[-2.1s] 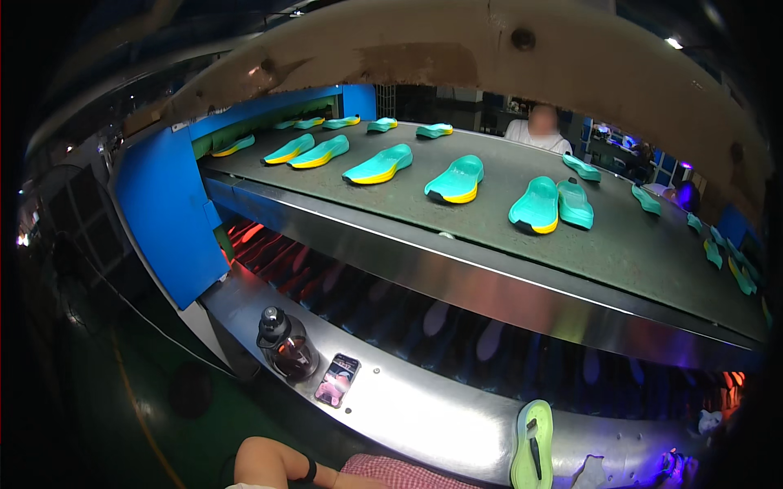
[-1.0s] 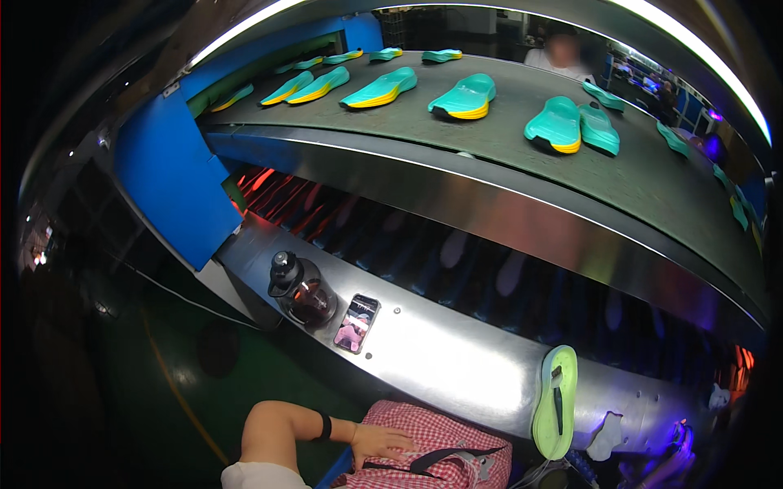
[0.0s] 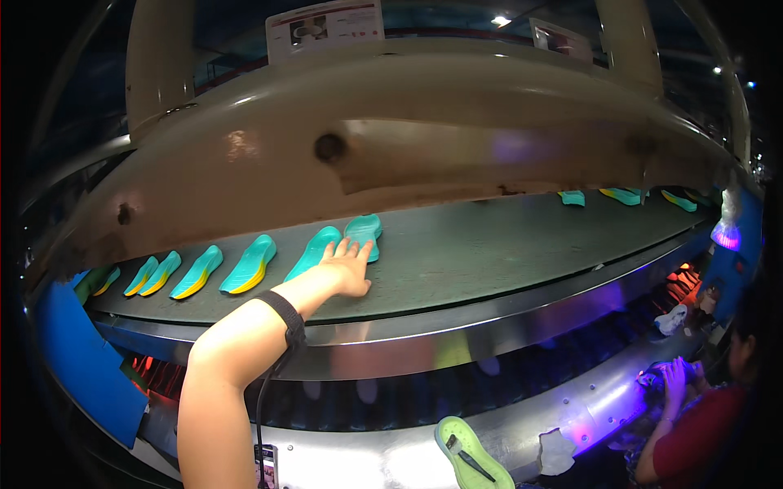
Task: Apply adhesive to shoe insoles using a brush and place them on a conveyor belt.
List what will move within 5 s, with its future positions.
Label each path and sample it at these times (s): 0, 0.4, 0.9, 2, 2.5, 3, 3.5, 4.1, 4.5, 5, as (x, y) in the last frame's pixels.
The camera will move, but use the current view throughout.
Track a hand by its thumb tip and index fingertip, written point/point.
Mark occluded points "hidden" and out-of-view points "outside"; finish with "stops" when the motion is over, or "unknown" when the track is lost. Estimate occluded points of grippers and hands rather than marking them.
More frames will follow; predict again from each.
teal and yellow shoe sole: (362, 235) (377, 293) (363, 475) (373, 475) (396, 478) (394, 481) (373, 464) (378, 477) (344, 458) (342, 455)
black glue brush with tube: (470, 460) (470, 460) (478, 455) (490, 447) (460, 459) (423, 462) outside (411, 482) outside outside
left hand: (368, 280)/(367, 238) (379, 349)/(373, 323) outside outside (374, 474)/(412, 477) (352, 462)/(408, 460) (340, 455)/(380, 448) (335, 455)/(388, 452) (297, 452)/(353, 439) (293, 449)/(350, 432)
right hand: outside outside (510, 467)/(486, 469) (490, 446)/(491, 439) (466, 463)/(463, 452) (424, 465)/(422, 456) outside/(393, 483) outside/(398, 485) outside outside

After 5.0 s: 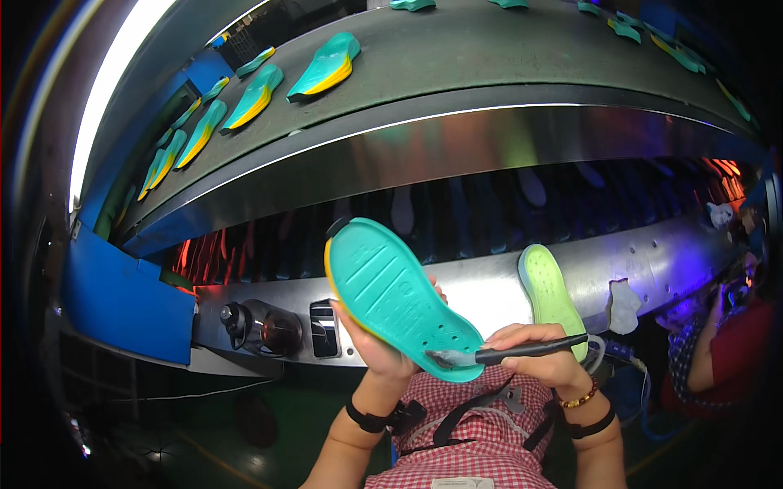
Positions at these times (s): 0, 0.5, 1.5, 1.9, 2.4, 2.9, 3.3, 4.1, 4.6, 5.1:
teal and yellow shoe sole: (399, 302) (486, 299) (467, 338) (446, 324) (436, 314) (421, 312) (423, 291) (449, 267) (502, 324) (490, 339)
black glue brush with tube: (505, 352) (501, 377) (525, 380) (529, 389) (489, 370) (515, 369) (516, 347) (505, 365) (510, 381) (532, 366)
left hand: (336, 305)/(407, 267) (426, 327)/(463, 307) (427, 331)/(457, 330) (361, 298)/(414, 301) (380, 299)/(443, 282) (362, 292)/(425, 264) (370, 290)/(433, 261) (401, 296)/(445, 271) (458, 314)/(488, 309) (466, 328)/(486, 328)
right hand: (503, 368)/(494, 351) (496, 399)/(484, 383) (531, 389)/(514, 381) (522, 398)/(515, 386) (487, 368)/(483, 355) (502, 372)/(496, 355) (515, 357)/(507, 340) (501, 375)/(493, 360) (515, 391)/(497, 381) (535, 375)/(516, 369)

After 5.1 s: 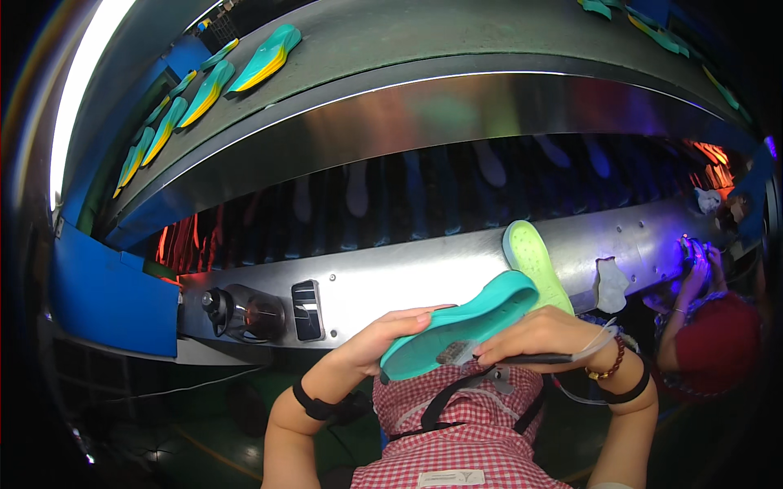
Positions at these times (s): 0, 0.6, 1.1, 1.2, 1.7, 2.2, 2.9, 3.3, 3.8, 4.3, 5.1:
teal and yellow shoe sole: (459, 326) (458, 305) (459, 288) (458, 287) (437, 279) (446, 282) (455, 294) (444, 293) (445, 292) (450, 294) (446, 301)
black glue brush with tube: (504, 358) (496, 346) (477, 307) (475, 304) (507, 283) (468, 349) (470, 345) (490, 321) (504, 300) (482, 335) (498, 314)
left hand: (430, 316)/(455, 313) (417, 303)/(442, 292) (430, 302)/(442, 282) (431, 302)/(442, 282) (398, 288)/(431, 273) (397, 289)/(429, 286) (410, 296)/(444, 293) (402, 293)/(439, 290) (407, 292)/(444, 291) (410, 295)/(447, 294) (410, 299)/(444, 299)
right hand: (507, 368)/(486, 361) (486, 355)/(474, 344) (450, 314)/(453, 318) (450, 309)/(453, 315) (497, 279)/(489, 282) (462, 350)/(460, 344) (476, 360)/(471, 348) (489, 330)/(485, 323) (517, 288)/(503, 291) (484, 345)/(473, 332) (503, 322)/(496, 310)

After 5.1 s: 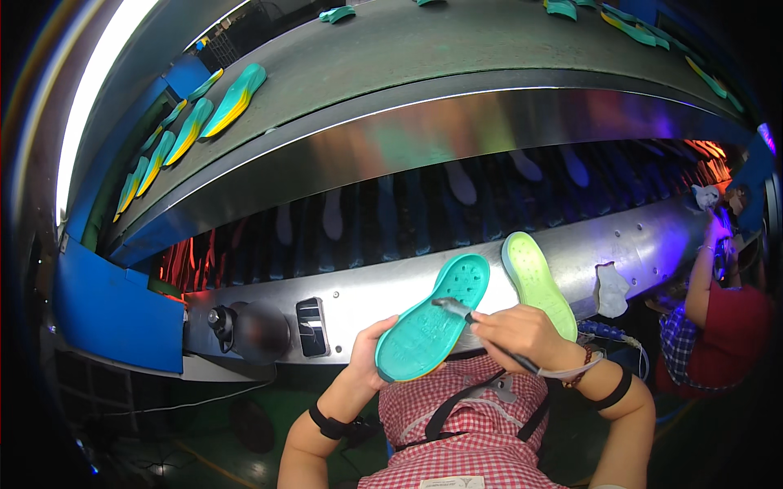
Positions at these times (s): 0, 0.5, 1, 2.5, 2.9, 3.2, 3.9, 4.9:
teal and yellow shoe sole: (433, 319) (422, 311) (430, 310) (419, 308) (420, 308) (416, 305) (418, 319) (405, 40)
black glue brush with tube: (485, 333) (463, 353) (490, 318) (488, 315) (464, 339) (508, 308) (543, 279) (570, 290)
left hand: (396, 318)/(432, 317) (393, 310)/(422, 305) (398, 313)/(432, 308) (386, 317)/(417, 310) (388, 319)/(415, 310) (384, 312)/(420, 304) (375, 331)/(403, 324) (468, 280)/(469, 267)
right hand: (490, 340)/(482, 329) (460, 355)/(452, 346) (506, 312)/(489, 310) (489, 314)/(477, 308) (462, 346)/(457, 329) (532, 302)/(505, 300) (575, 290)/(559, 278) (595, 298)/(582, 290)

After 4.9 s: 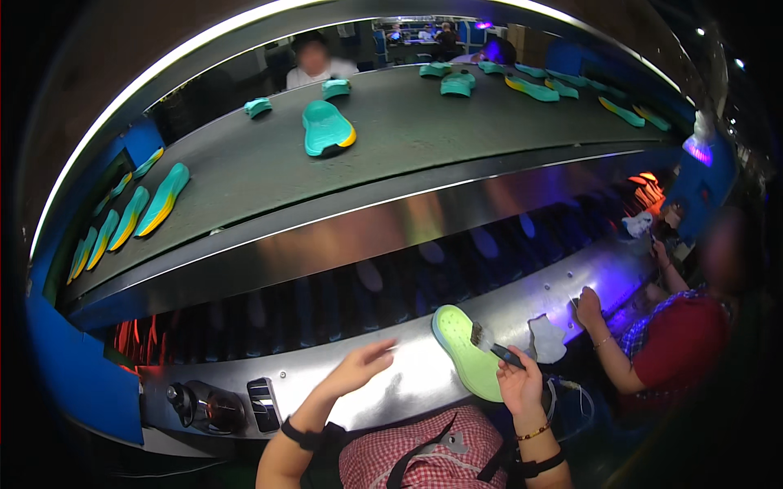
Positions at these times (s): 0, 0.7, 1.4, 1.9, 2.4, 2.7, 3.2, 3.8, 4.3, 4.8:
black glue brush with tube: (499, 351) (487, 351) (491, 355) (484, 354) (488, 348) (489, 349) (493, 355) hidden hidden (521, 336)
teal and yellow shoe sole: (458, 83) (458, 83) (458, 83) (458, 83) (458, 83) (458, 83) (458, 83) (456, 103) (454, 121) (410, 190)
right hand: (525, 354)/(511, 349) (506, 354)/(494, 354) (505, 359)/(498, 358) (499, 359)/(483, 358) (506, 359)/(487, 357) (512, 358)/(497, 349) (496, 357)/(487, 353) (568, 308)/(565, 296) (576, 312)/(566, 302) (519, 341)/(517, 331)

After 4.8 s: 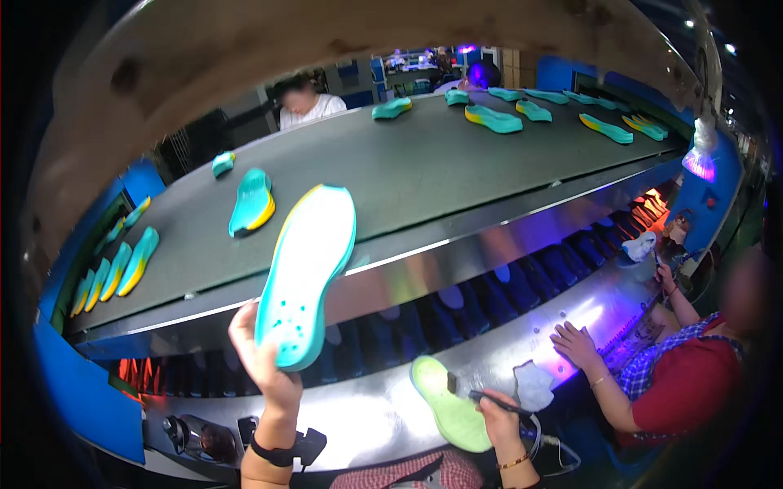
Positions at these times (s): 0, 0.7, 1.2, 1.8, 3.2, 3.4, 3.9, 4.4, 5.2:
black glue brush with tube: (487, 397) (433, 422) (378, 422) (386, 456) (399, 453) (397, 467) (415, 476) (432, 482) (421, 464)
teal and yellow shoe sole: (306, 275) (380, 437) (381, 430) (364, 438) (310, 404) (353, 395) (392, 432) (372, 441) (336, 421)
left hand: (275, 341)/(260, 310) (338, 416)/(390, 415) (337, 416)/(381, 405) (321, 414)/(370, 406) (268, 409)/(325, 387) (310, 421)/(357, 405) (352, 435)/(385, 429) (339, 434)/(373, 431) (300, 403)/(344, 396)
right hand: (484, 403)/(484, 391) (430, 425)/(428, 415) (371, 427)/(368, 415) (376, 461)/(366, 448) (400, 465)/(388, 452) (396, 476)/(384, 464) outside/(395, 487) (434, 483)/(415, 479) (419, 474)/(406, 461)

